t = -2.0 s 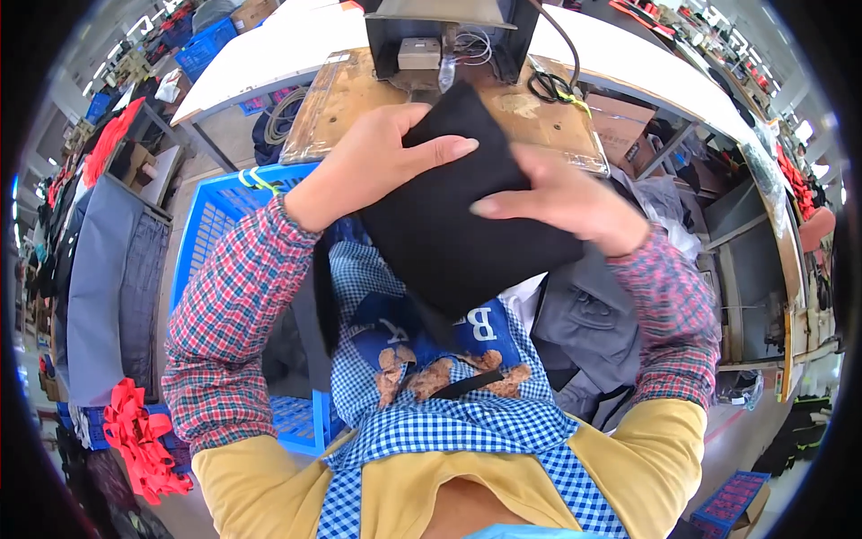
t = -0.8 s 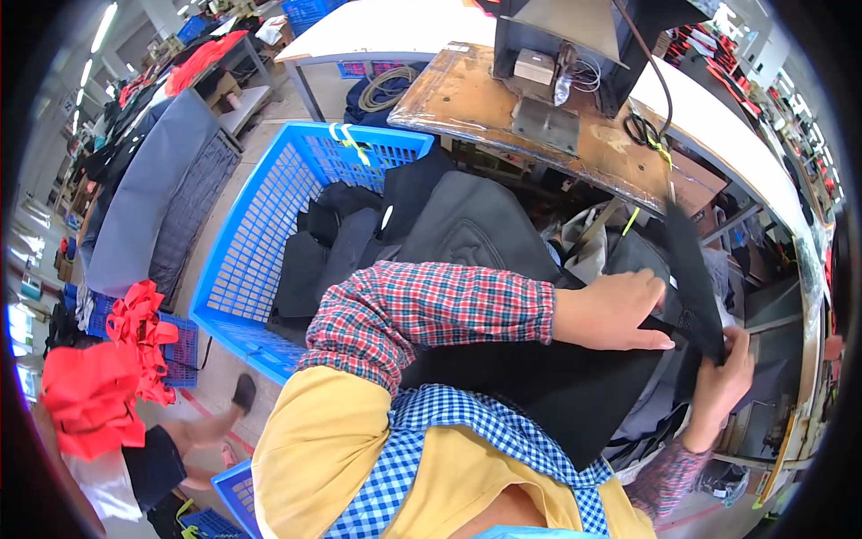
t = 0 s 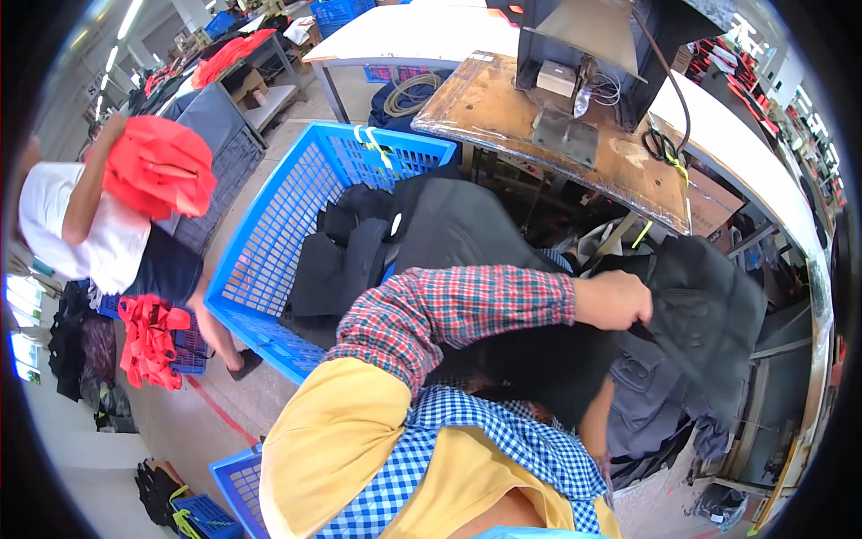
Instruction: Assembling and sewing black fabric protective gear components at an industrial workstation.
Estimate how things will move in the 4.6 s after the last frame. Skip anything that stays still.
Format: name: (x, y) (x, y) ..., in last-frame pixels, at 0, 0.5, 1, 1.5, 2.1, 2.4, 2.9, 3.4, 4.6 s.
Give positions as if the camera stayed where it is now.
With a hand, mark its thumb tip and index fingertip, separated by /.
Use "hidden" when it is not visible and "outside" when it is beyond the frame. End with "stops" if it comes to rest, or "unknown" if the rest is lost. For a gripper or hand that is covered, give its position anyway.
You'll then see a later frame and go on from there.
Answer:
black embossed fabric panel: (700, 323) (641, 314) (619, 344) (645, 238) (631, 180) (625, 173) (620, 172) (683, 292) (633, 370)
black embossed fabric panel: (505, 348) (473, 343) (466, 327) (477, 210) (491, 161) (491, 156) (483, 145) (420, 160) (371, 262)
left hand: (628, 322)/(640, 321) (575, 324)/(577, 326) (543, 318)/(536, 295) (523, 147)/(501, 152) (525, 109)/(507, 113) (523, 104)/(507, 108) (519, 90)/(502, 93) (428, 99)/(415, 110) (388, 206)/(379, 216)
right hand: (583, 369)/(579, 356) (618, 340)/(627, 297) (576, 315)/(588, 299) (589, 175)/(604, 187) (590, 131)/(602, 145) (590, 126)/(597, 133) (593, 124)/(602, 131) (744, 223)/(747, 229) (539, 356)/(541, 362)

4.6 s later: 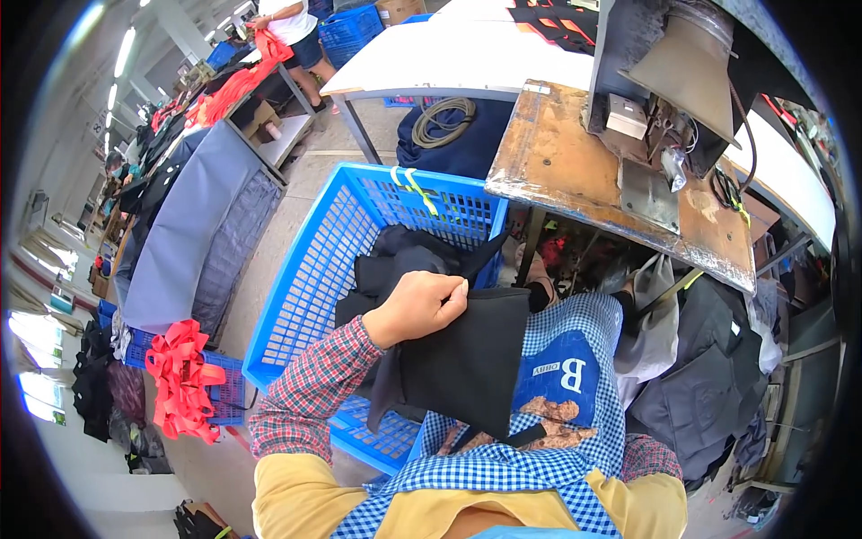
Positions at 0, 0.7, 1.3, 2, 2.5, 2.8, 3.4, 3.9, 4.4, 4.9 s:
black embossed fabric panel: (451, 357) (478, 358) (582, 374) (662, 375) (623, 402) (635, 375) (634, 304) (631, 281) (630, 270) (630, 268)
black embossed fabric panel: hidden hidden hidden (554, 338) (554, 321) (564, 323) (576, 216) (567, 197) (567, 186) (565, 185)
left hand: (465, 293)/(453, 301) (488, 286)/(475, 302) (624, 313)/(597, 319) (680, 384)/(664, 378) (622, 384)/(644, 362) (626, 308)/(605, 295) (621, 175)/(589, 180) (614, 156)/(587, 161) (613, 150)/(587, 157) (613, 145)/(586, 153)
right hand: (594, 394)/(596, 398) (609, 385)/(614, 386) (665, 369)/(662, 340) (772, 321)/(788, 279) (684, 380)/(702, 362) (675, 339)/(700, 316) (663, 236)/(681, 225) (659, 210)/(670, 205) (660, 204)/(687, 199) (661, 199)/(683, 197)

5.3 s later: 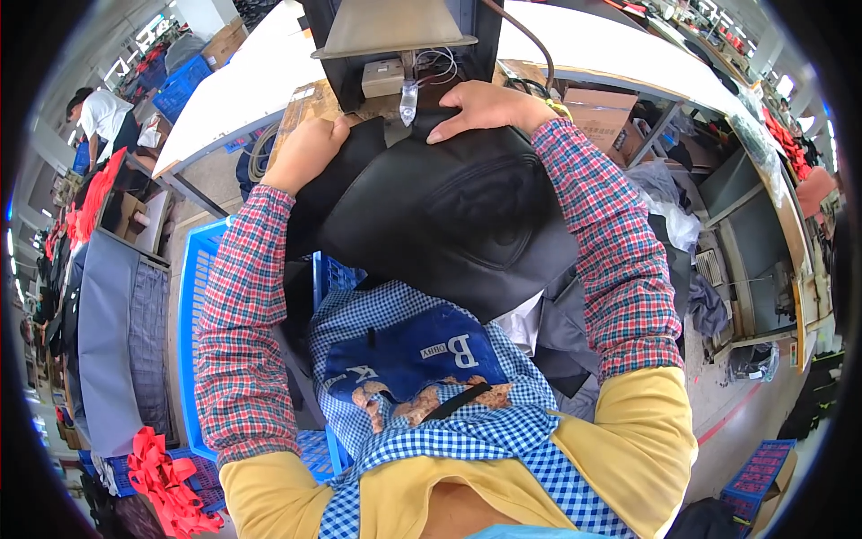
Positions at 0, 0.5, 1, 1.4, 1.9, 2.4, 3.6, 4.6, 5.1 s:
black embossed fabric panel: (455, 216) (576, 244) (633, 255) (611, 261) (583, 230) (534, 235) hidden hidden hidden
black embossed fabric panel: (330, 182) (323, 283) (386, 313) (384, 313) (396, 311) (397, 296) (538, 287) (507, 246) (494, 203)
black embossed fabric panel: hidden hidden hidden hidden hidden hidden (297, 327) (348, 270) (359, 209)
left hand: (345, 120)/(329, 140) (288, 210)/(278, 238) (344, 271)/(336, 297) (344, 283)/(337, 305) (370, 289)/(360, 307) (370, 287)/(360, 303) (512, 331)/(478, 309) (397, 211)/(387, 191) (393, 160)/(390, 146)
right hand: (431, 138)/(471, 114) (632, 180)/(629, 176) (669, 263)/(661, 272) (655, 271)/(660, 273) (615, 243)/(639, 236) (504, 277)/(507, 269) (694, 206)/(714, 147) (456, 194)/(453, 178) (446, 151)/(445, 146)

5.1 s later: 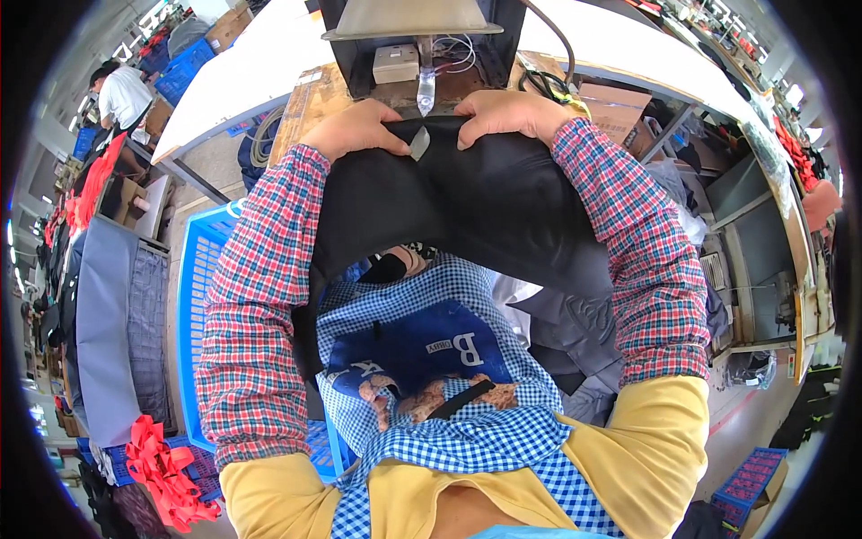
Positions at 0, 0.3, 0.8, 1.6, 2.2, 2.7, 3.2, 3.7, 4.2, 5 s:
black embossed fabric panel: (512, 202) (512, 201) (514, 194) (586, 196) (599, 385) hidden hidden hidden hidden hidden
black embossed fabric panel: (366, 202) (369, 198) (369, 185) (328, 228) (475, 285) (570, 324) (573, 306) (592, 292) (564, 315) (531, 205)
black embossed fabric panel: hidden hidden hidden hidden hidden hidden (426, 387) (479, 388) (392, 359) (351, 206)
left hand: (405, 151)/(401, 135) (404, 145)/(400, 126) (402, 132)/(397, 116) (358, 136)/(348, 129) (416, 246)/(407, 232) (511, 371)/(545, 345) (579, 295)/(585, 291) (573, 337)/(543, 339) (430, 295)/(412, 244) (388, 172)/(388, 157)
right hand: (463, 145)/(460, 138) (463, 138)/(460, 133) (462, 130)/(462, 129) (588, 112)/(587, 98) (598, 220)/(586, 157) (676, 249)/(669, 210) (625, 330)/(603, 365) (554, 359)/(553, 314) (529, 246)/(538, 247) (478, 118)/(493, 123)

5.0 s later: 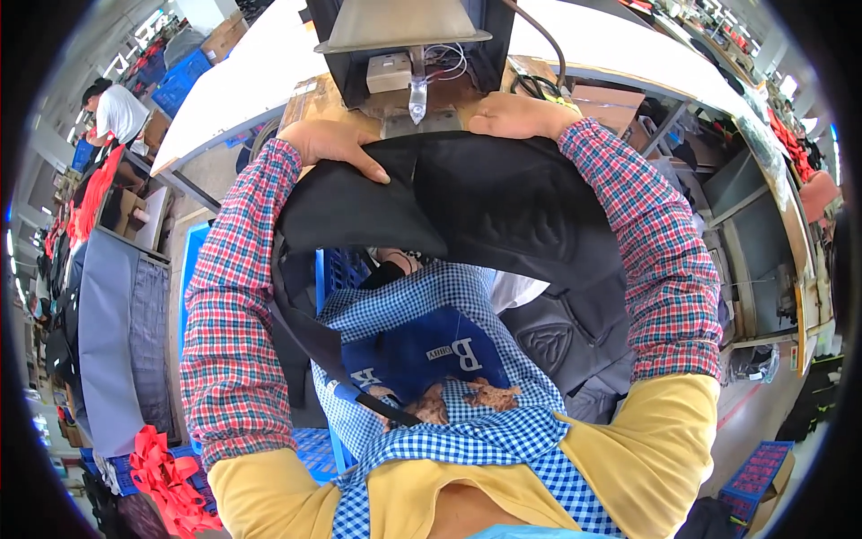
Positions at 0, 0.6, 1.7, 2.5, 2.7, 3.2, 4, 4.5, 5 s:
black embossed fabric panel: (525, 209) (518, 195) (601, 194) (637, 426) (637, 426) (637, 426) hidden hidden hidden
black embossed fabric panel: (347, 216) (341, 203) (289, 231) (569, 306) (592, 330) (580, 366) (534, 345) (631, 300) (574, 361)
black embossed fabric panel: hidden hidden hidden hidden hidden hidden (429, 402) (452, 384) (444, 397)
left hand: (383, 181)/(383, 166) (378, 166)/(385, 157) (301, 173)/(306, 166) (402, 354)/(387, 332) (465, 374)/(441, 368) (560, 347)/(532, 343) (513, 354)/(514, 347) (538, 308)/(520, 302) (528, 347)/(519, 330)
right hand: (470, 125)/(485, 129) (470, 109)/(481, 113) (614, 87)/(618, 83) (679, 233)/(665, 164) (666, 252)/(662, 187) (595, 356)/(605, 324) (531, 367)/(530, 313) (565, 302)/(571, 297) (548, 309)/(533, 297)

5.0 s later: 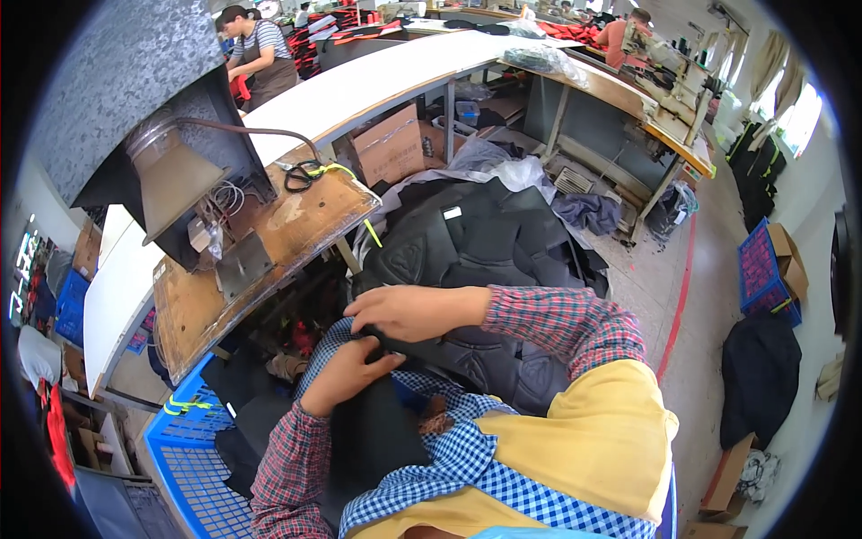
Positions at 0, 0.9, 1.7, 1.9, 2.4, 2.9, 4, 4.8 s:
black embossed fabric panel: (438, 344) (355, 311) (324, 271) (321, 269) (321, 263) (363, 218) hidden hidden
black embossed fabric panel: (366, 438) (251, 392) (233, 340) (231, 337) (227, 328) (202, 363) (420, 313) (416, 282)
black embossed fabric panel: hidden hidden hidden hidden hidden (238, 465) (259, 393) (400, 394)
left hand: (397, 360)/(387, 354) (238, 330)/(226, 327) (229, 285)/(225, 286) (227, 282)/(222, 283) (224, 274)/(217, 274) (176, 309)/(175, 310) (352, 413)/(364, 391) (429, 314)/(408, 342)
right hand: (383, 323)/(366, 322) (254, 272)/(273, 267) (243, 239)/(256, 237) (241, 237)/(253, 236) (239, 229)/(251, 228) (317, 132)/(327, 131) (467, 193)/(446, 173) (454, 250)/(440, 231)

